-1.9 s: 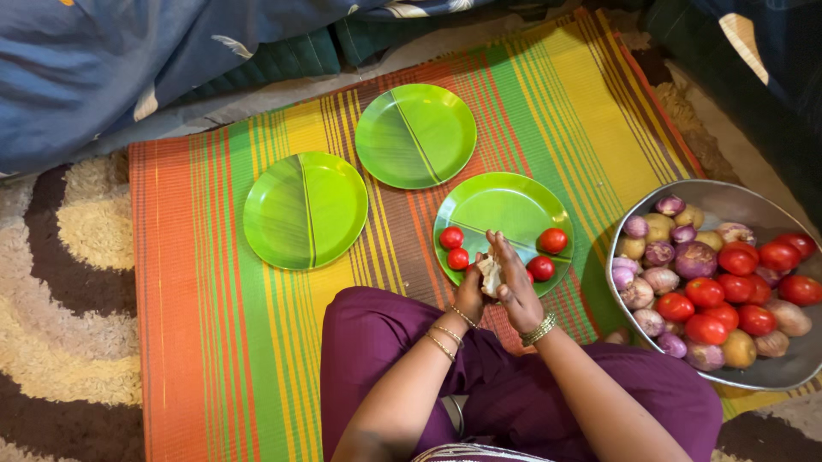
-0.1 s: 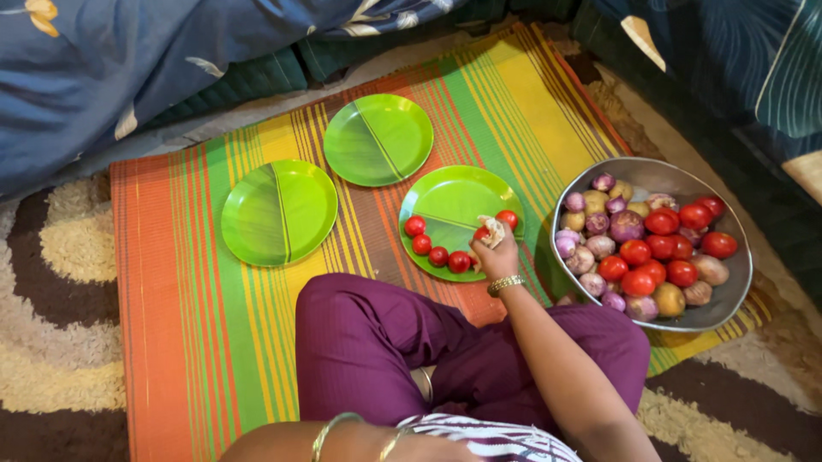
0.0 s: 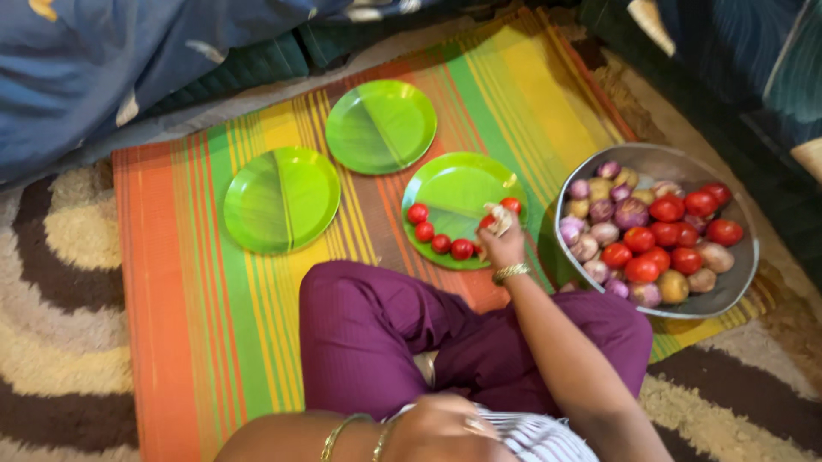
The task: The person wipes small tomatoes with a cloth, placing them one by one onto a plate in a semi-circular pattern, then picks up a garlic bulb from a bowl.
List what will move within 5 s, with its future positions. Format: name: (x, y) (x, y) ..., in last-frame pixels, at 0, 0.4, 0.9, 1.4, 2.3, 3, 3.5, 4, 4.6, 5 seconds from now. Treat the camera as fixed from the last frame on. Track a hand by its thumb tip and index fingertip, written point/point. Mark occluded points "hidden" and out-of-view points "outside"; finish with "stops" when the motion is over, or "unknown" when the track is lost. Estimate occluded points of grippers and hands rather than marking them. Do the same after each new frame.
small off-white cloth: (500, 219) (507, 221) (508, 220) (507, 217) (498, 217) (499, 230) (490, 237) (504, 232) (490, 232) (502, 235)
small red tomato: (487, 223) (497, 225) (499, 225) (497, 221) (486, 220) (479, 240) stops
right hand: (479, 231)/(490, 210) (487, 234)/(499, 213) (490, 231)/(503, 212) (488, 229)/(502, 209) (476, 228)/(489, 208) (494, 218)/(488, 226) (482, 230)/(480, 235) (493, 221)/(488, 231) (474, 229)/(471, 230) (495, 223)/(487, 233)

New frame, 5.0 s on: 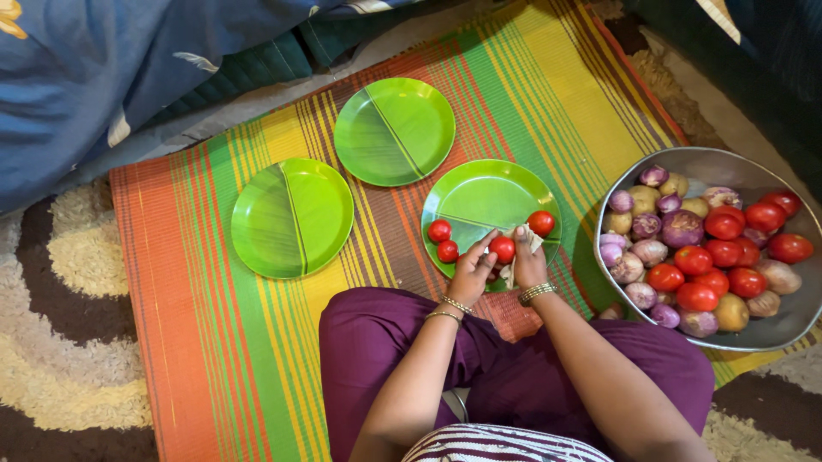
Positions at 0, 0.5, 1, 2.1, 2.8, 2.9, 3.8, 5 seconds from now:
small off-white cloth: (528, 241) (522, 242) (516, 242) (493, 245) (498, 243) (497, 243) (507, 242) (509, 250)
small red tomato: (502, 249) (498, 249) (493, 247) (479, 235) (482, 240) (481, 239) (484, 242) (498, 252)
left hand: (498, 254)/(497, 230) (504, 264)/(495, 233) (485, 244)/(492, 228) (477, 242)/(474, 228) (465, 239)/(482, 238) (463, 237)/(484, 243) (477, 243)/(494, 248) (499, 256)/(495, 275)
right hand: (520, 229)/(511, 239) (506, 234)/(497, 237) (503, 235)/(498, 235) (491, 246)/(491, 215) (501, 237)/(490, 215) (498, 238)/(489, 216) (497, 237)/(492, 235) (509, 230)/(504, 243)

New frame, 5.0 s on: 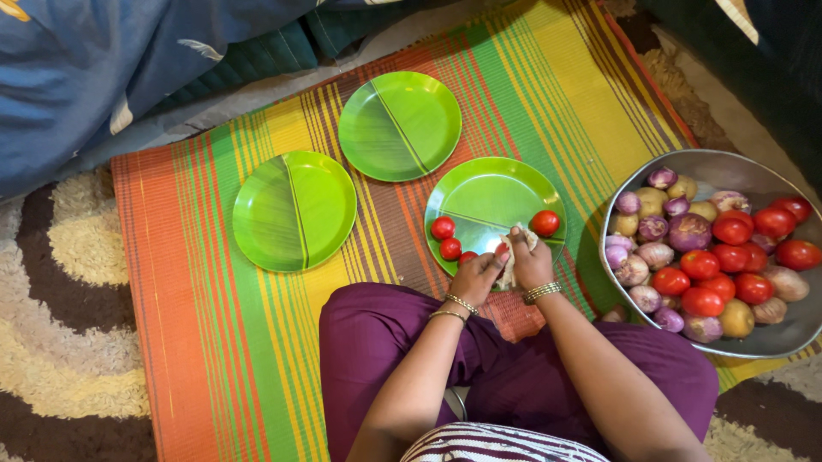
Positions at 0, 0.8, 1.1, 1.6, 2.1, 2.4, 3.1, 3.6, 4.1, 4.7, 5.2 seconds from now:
left hand: (503, 255)/(498, 274) (486, 244)/(491, 272) (500, 254)/(497, 267) (494, 255)/(505, 265) (492, 248)/(498, 264) (507, 257)/(496, 271) (497, 257)/(504, 266) (487, 251)/(504, 282) (484, 250)/(503, 282) (482, 245)/(503, 279) (481, 244)/(507, 279)
right hand: (514, 230)/(508, 243) (509, 234)/(504, 244) (510, 233)/(505, 246) (520, 228)/(515, 236) (510, 234)/(504, 240) (512, 234)/(511, 242) (519, 230)/(517, 231) stops

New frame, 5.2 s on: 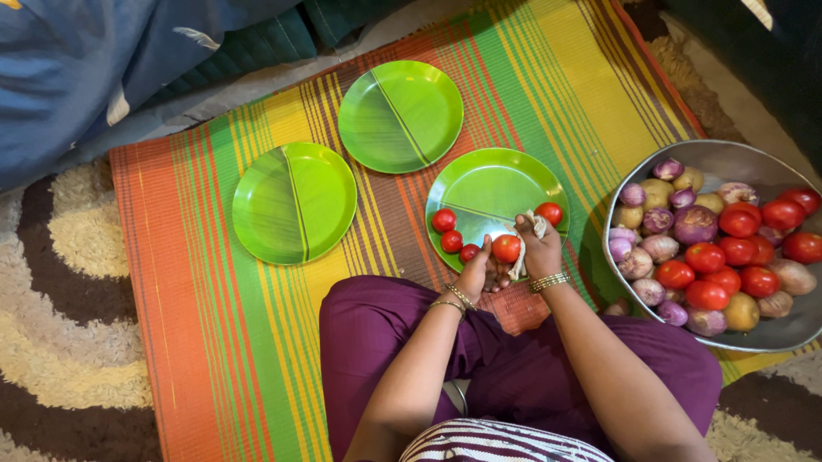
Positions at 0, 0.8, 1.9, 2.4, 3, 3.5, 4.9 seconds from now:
small off-white cloth: (528, 235) (521, 241) (520, 235) (520, 235) (523, 243) (522, 248) (503, 223)
small red tomato: (506, 248) (505, 248) (511, 252) (510, 251) (491, 249) (493, 255) (473, 236)
left hand: (482, 236)/(509, 272) (485, 235)/(505, 267) (494, 240)/(512, 266) (492, 241)/(510, 266) (489, 243)/(497, 234) (513, 251)/(507, 248) (494, 230)/(484, 228)
right hand: (521, 224)/(518, 222) (515, 229)/(511, 224) (509, 233)/(509, 227) (510, 232)/(509, 227) (554, 211)/(512, 209) (547, 209)/(500, 203) (517, 218)/(514, 226)

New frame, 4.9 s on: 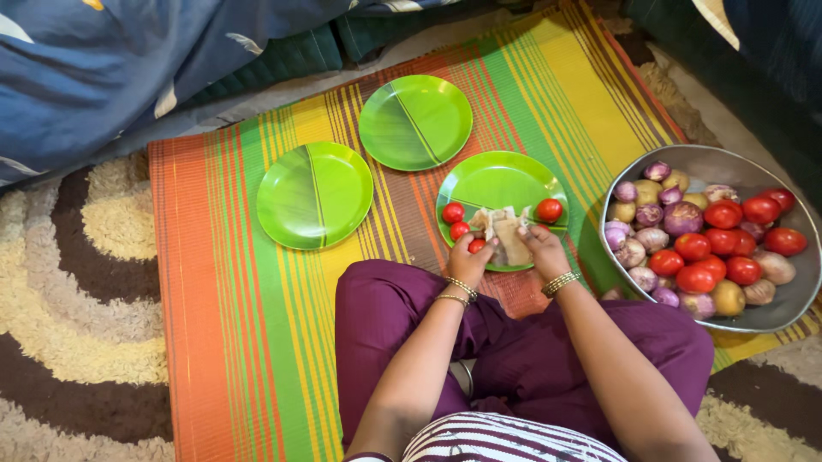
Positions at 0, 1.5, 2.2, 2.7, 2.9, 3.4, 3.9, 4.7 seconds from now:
small off-white cloth: (505, 235) (516, 232) (506, 234) (494, 239) (493, 241) (532, 232) (510, 250) (517, 246)
small red tomato: (477, 246) (486, 247) (489, 256) (485, 249) (486, 249) (497, 242) (508, 236) (506, 235)
left hand: (497, 241)/(487, 239) (507, 241)/(497, 237) (491, 234)/(495, 235) (480, 226)/(488, 221) (466, 223)/(483, 216) (527, 245)/(525, 214) (517, 248)/(503, 222) (518, 246)/(503, 219)
right hand: (518, 232)/(514, 239) (528, 227)/(523, 222) (521, 232)/(534, 216) (480, 269)/(499, 215) (480, 264)/(496, 218) (517, 229)/(511, 228) (523, 226)/(509, 241) (525, 226)/(507, 237)

